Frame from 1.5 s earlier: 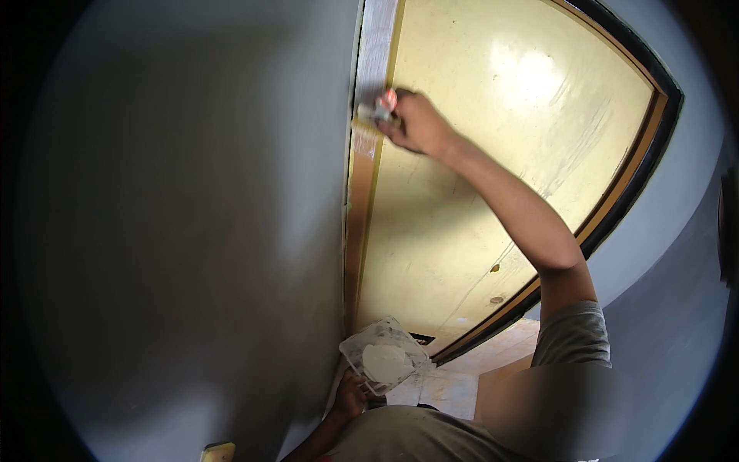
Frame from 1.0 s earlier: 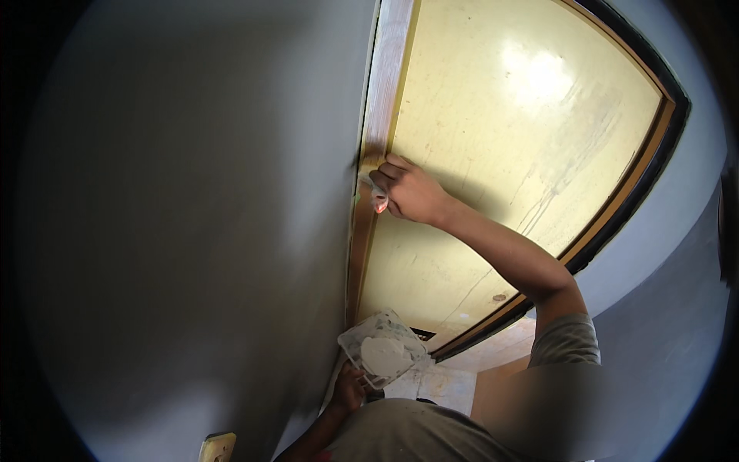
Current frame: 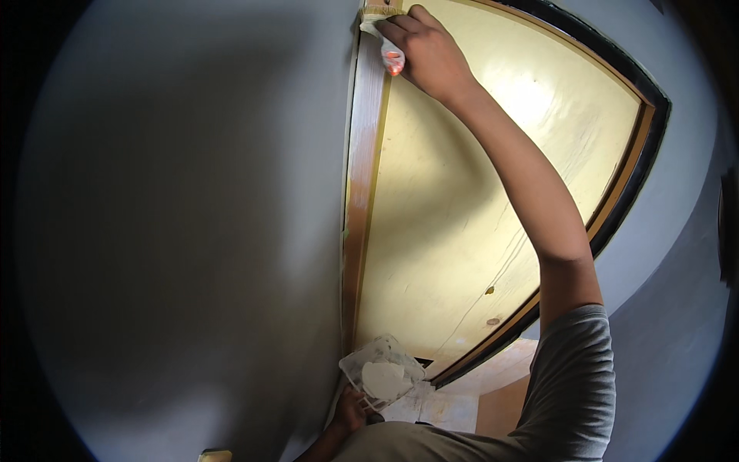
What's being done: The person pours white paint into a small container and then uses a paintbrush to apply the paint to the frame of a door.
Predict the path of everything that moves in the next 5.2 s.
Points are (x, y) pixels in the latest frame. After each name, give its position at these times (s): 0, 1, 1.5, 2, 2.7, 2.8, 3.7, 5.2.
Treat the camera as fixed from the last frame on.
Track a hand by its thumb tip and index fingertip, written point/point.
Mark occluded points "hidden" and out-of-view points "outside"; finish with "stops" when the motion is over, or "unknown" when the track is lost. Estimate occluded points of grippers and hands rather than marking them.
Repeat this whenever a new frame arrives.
paintbrush with red-tipped handle: (385, 37) (373, 43) (359, 210) (364, 207) (436, 218) (441, 281) (425, 332) (386, 106)
clear plastic paint container: (382, 373) (382, 372) (378, 374) (379, 373) (374, 371) (378, 367) (395, 349) (385, 372)
left hand: (362, 394)/(363, 381) (362, 393)/(362, 378) (360, 397)/(359, 382) (358, 396)/(360, 382) (358, 400)/(354, 376) (360, 402)/(351, 374) (394, 385)/(368, 358) (369, 403)/(361, 380)
right hand: (402, 51)/(389, 37) (393, 60)/(374, 39) (374, 225)/(373, 220) (378, 215)/(364, 207) (425, 227)/(424, 216) (432, 286)/(431, 275) (422, 339)/(419, 331) (385, 120)/(398, 109)

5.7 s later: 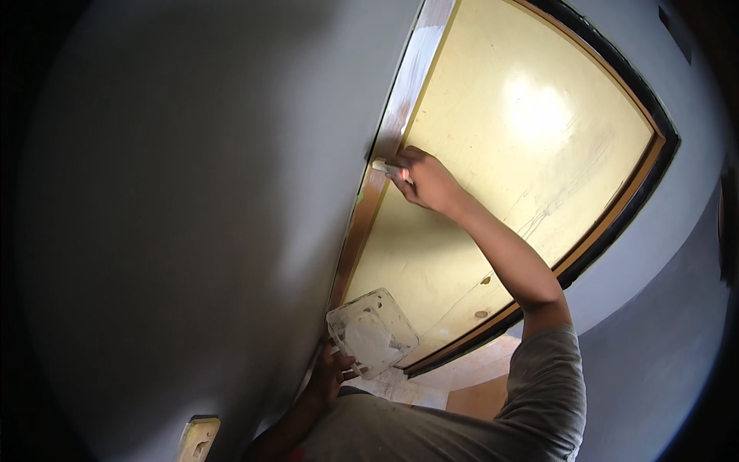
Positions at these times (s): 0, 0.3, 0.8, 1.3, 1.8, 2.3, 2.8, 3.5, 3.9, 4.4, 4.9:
paintbrush with red-tipped handle: (390, 170) (416, 118) (414, 140) (393, 163) (394, 136) (415, 91) (378, 222) (372, 205) (383, 175) (398, 151) (416, 99)
clear plastic paint container: (372, 333) (371, 334) (375, 334) (373, 333) (376, 333) (375, 333) (373, 335) (383, 334) (380, 355) (393, 360) (403, 358)
left hand: (353, 361)/(345, 336) (352, 359)/(347, 336) (352, 359)/(348, 336) (352, 357)/(347, 337) (354, 356)/(349, 335) (352, 356)/(349, 336) (352, 358)/(347, 339) (366, 362)/(356, 343) (368, 381)/(355, 363) (379, 386)/(369, 370) (389, 383)/(378, 367)
right hand: (400, 173)/(394, 159) (419, 139)/(412, 119) (409, 153)/(407, 142) (396, 169)/(398, 162) (390, 148)/(399, 144) (404, 106)/(420, 111) (386, 227)/(381, 217) (378, 217)/(371, 200) (387, 184)/(384, 166) (412, 159)/(404, 144) (428, 113)/(415, 94)

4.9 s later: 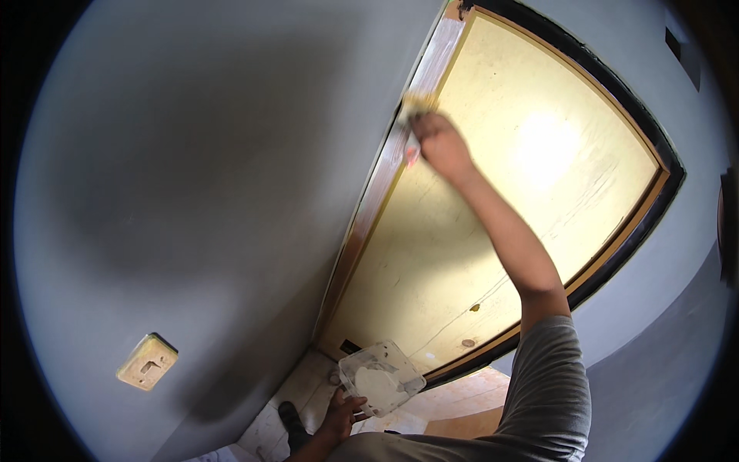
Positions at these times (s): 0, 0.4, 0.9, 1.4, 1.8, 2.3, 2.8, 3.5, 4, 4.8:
paintbrush with red-tipped handle: (413, 125) (377, 194) (368, 222) (359, 231) (364, 240) (370, 222) (356, 266) (358, 253) (351, 263) (345, 286)
clear plastic paint container: (381, 379) (385, 384) (382, 389) (369, 404) (361, 403) (355, 407) (361, 400) (356, 400) (348, 402) (335, 403)
left hand: (363, 402)/(355, 385) (366, 408)/(356, 390) (366, 412)/(355, 396) (358, 429)/(345, 417) (350, 429)/(339, 413) (343, 432)/(330, 418) (351, 425)/(339, 411) (345, 425)/(332, 416) (336, 426)/(326, 411) (325, 427)/(313, 410)
right hand: (425, 139)/(413, 120) (380, 199)/(384, 196) (377, 230)/(370, 218) (365, 238)/(358, 222) (370, 250)/(364, 233) (376, 236)/(371, 215) (362, 274)/(356, 258) (358, 265)/(360, 247) (351, 271)/(355, 254) (344, 293)/(348, 278)

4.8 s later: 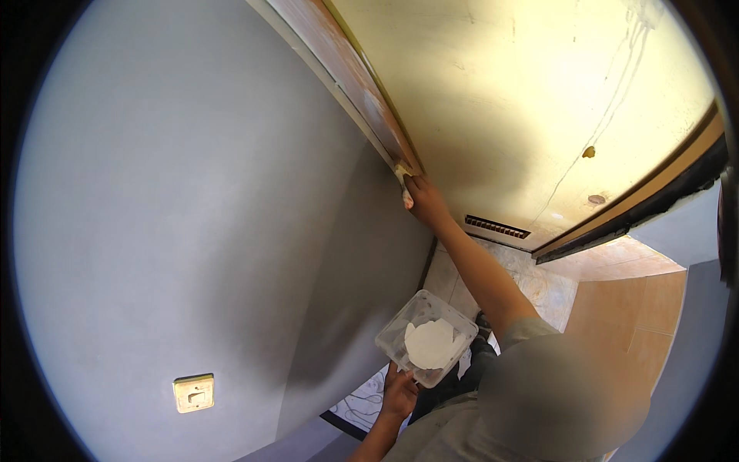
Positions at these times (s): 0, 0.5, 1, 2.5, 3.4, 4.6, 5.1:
paintbrush with red-tipped handle: (405, 186) (445, 216) (523, 257) (464, 288) (418, 175) (400, 170) (334, 116)
clear plastic paint container: (426, 337) (407, 331) (422, 290) (437, 304) (438, 262) (447, 251) (450, 249)
left hand: (410, 373)/(406, 348) (397, 371)/(394, 341) (419, 344)/(398, 301) (435, 346)/(411, 314) (439, 289)/(426, 271) (450, 268)/(438, 256) (452, 266)/(442, 254)
right hand: (408, 194)/(404, 175) (444, 218)/(447, 206) (528, 258)/(524, 240) (458, 297)/(459, 277) (412, 179)/(417, 168) (408, 174)/(403, 167) (342, 122)/(339, 113)

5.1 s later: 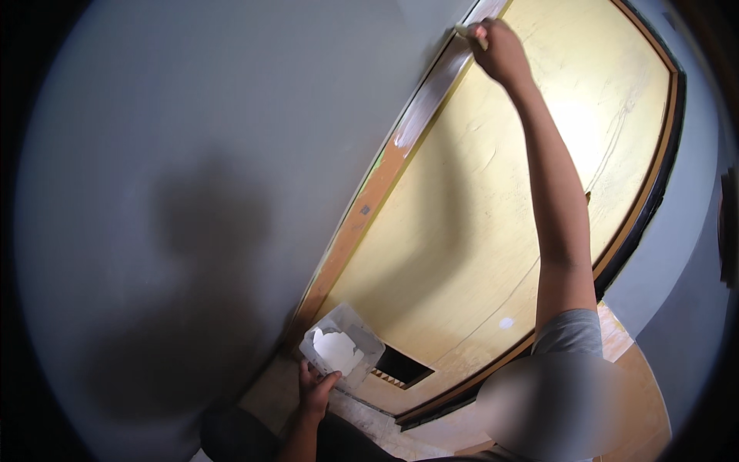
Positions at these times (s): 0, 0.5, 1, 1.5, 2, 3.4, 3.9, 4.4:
paintbrush with red-tipped handle: (471, 32) (378, 184) (412, 119) (378, 177) (417, 110) (358, 214) (370, 193) (371, 198)
right hand: (466, 41)/(470, 37) (386, 194)/(386, 184) (416, 130)/(419, 122) (384, 185)/(387, 177) (416, 119)/(422, 115) (368, 222)/(362, 209) (379, 203)/(375, 193) (376, 204)/(378, 193)

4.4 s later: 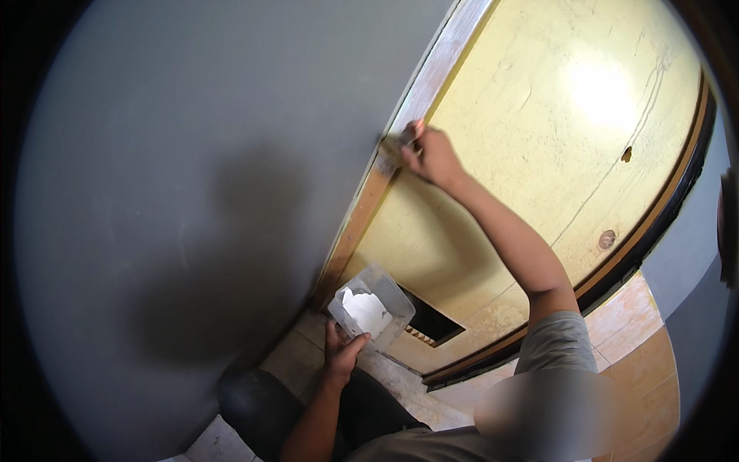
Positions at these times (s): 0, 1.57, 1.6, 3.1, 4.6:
paintbrush with red-tipped handle: (400, 143) (361, 216) (362, 219) (374, 188) (369, 235)
clear plastic paint container: (371, 308) (372, 309) (373, 309) (374, 314) (363, 321)
left hand: (367, 335)/(347, 313) (368, 335)/(353, 317) (368, 334)/(353, 317) (369, 334)/(354, 318) (356, 337)/(341, 328)
right hand: (406, 149)/(408, 138) (368, 227)/(366, 217) (368, 227)/(365, 216) (380, 200)/(379, 188) (366, 240)/(370, 230)

